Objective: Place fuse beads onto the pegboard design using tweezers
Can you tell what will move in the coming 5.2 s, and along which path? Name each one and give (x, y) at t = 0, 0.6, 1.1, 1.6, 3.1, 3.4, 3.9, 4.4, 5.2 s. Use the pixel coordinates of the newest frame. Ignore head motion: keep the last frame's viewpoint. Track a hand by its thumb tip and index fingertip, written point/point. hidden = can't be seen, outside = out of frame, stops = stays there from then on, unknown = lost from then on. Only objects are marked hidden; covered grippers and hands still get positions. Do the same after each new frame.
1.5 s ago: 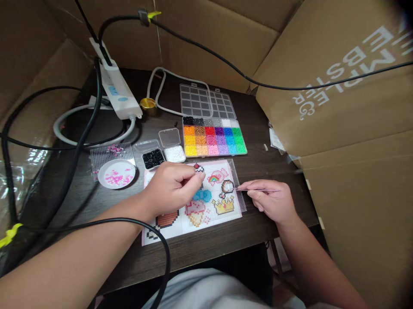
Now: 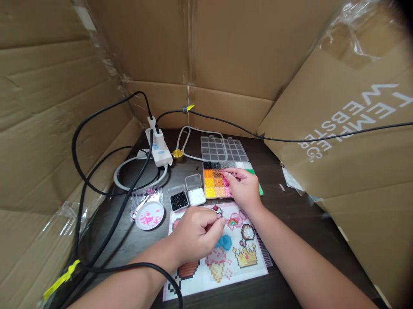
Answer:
pink tweezers: (231, 173) (233, 173) (234, 173) (233, 173) (233, 173) (233, 174) (233, 174) (234, 173) (245, 172)
right hand: (224, 172)/(222, 172) (226, 171)/(223, 172) (226, 171)/(225, 172) (226, 171)/(225, 172) (227, 171)/(226, 172) (227, 171)/(226, 172) (226, 170)/(226, 172) (225, 170)/(225, 172) (230, 167)/(231, 169)

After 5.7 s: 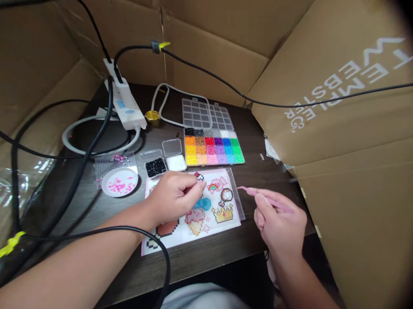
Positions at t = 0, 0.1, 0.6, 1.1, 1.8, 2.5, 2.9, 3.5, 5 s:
pink tweezers: (266, 197) (264, 206) (257, 211) (256, 211) (256, 211) (258, 208) (250, 212) (241, 204) (239, 198)
left hand: (203, 183)/(185, 203) (203, 184)/(185, 202) (203, 184)/(183, 202) (204, 185)/(184, 201) (204, 185)/(185, 202) (206, 186)/(185, 204) (211, 187)/(210, 200) (209, 185)/(196, 199) (209, 181)/(202, 200)
right hand: (256, 193)/(252, 190) (254, 201)/(250, 198) (247, 205)/(243, 200) (244, 207)/(241, 200) (244, 207)/(241, 201) (249, 203)/(246, 201) (243, 214)/(246, 211) (230, 204)/(231, 199) (231, 198)/(234, 194)

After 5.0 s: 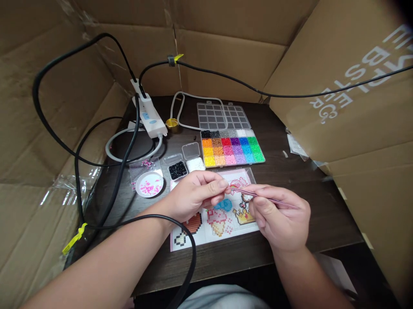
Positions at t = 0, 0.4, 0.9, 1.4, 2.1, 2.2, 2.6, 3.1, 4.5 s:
pink tweezers: (261, 197) (291, 200) (282, 208) (280, 209) (250, 136) (239, 134) (230, 141) stops
left hand: (229, 181)/(222, 199) (229, 173)/(224, 190) (230, 173)/(219, 189) (232, 178)/(226, 185) (222, 175)/(217, 180) (219, 172)/(216, 178) (219, 172)/(216, 179) (220, 172)/(217, 180) (221, 176)/(219, 183)
right hand: (253, 198)/(256, 194) (280, 196)/(278, 192) (270, 205)/(268, 199) (270, 205)/(265, 198) (242, 135)/(238, 134) (232, 134)/(229, 135) (223, 139)/(221, 140) stops

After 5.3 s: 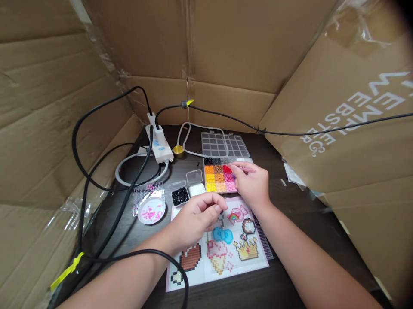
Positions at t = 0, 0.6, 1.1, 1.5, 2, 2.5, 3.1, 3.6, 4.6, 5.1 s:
pink tweezers: (240, 167) (296, 252) (288, 249) (287, 249) (287, 248) (289, 249) (278, 259) (268, 254) (269, 247) (299, 239)
left hand: (227, 206)/(223, 211) (227, 203)/(225, 206) (230, 205)/(226, 207) (230, 207)/(226, 208) (230, 207)/(227, 208) (230, 207)/(227, 208) (243, 231)/(244, 236) (240, 227)/(233, 242) (238, 226)/(236, 241) (236, 215)/(234, 227)
right hand: (230, 165)/(229, 166) (283, 244)/(277, 236) (276, 241)/(270, 233) (274, 241)/(269, 233) (274, 240)/(269, 234) (275, 239)/(270, 234) (270, 260)/(272, 256) (262, 254)/(265, 251) (262, 247)/(262, 244) (292, 238)/(291, 233)

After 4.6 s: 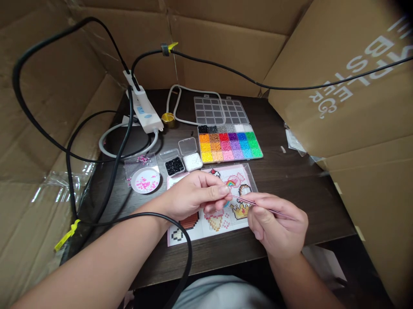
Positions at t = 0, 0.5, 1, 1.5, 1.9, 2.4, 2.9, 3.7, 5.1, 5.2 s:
pink tweezers: (262, 207) (291, 199) (278, 206) (277, 205) (277, 206) (277, 205) (294, 172) (229, 136) stops
left hand: (231, 190)/(229, 204) (229, 180)/(227, 191) (231, 179)/(226, 190) (230, 179)/(226, 190) (230, 180)/(227, 191) (229, 180)/(227, 191) (224, 175)/(216, 189) (219, 164)/(197, 185) (221, 169)/(200, 189) (221, 169)/(200, 189)
right hand: (255, 207)/(255, 205) (284, 198)/(284, 194) (270, 204)/(267, 195) (269, 203)/(266, 195) (269, 202)/(265, 194) (269, 203)/(265, 195) (285, 171)/(284, 167) (222, 134)/(217, 134) stops

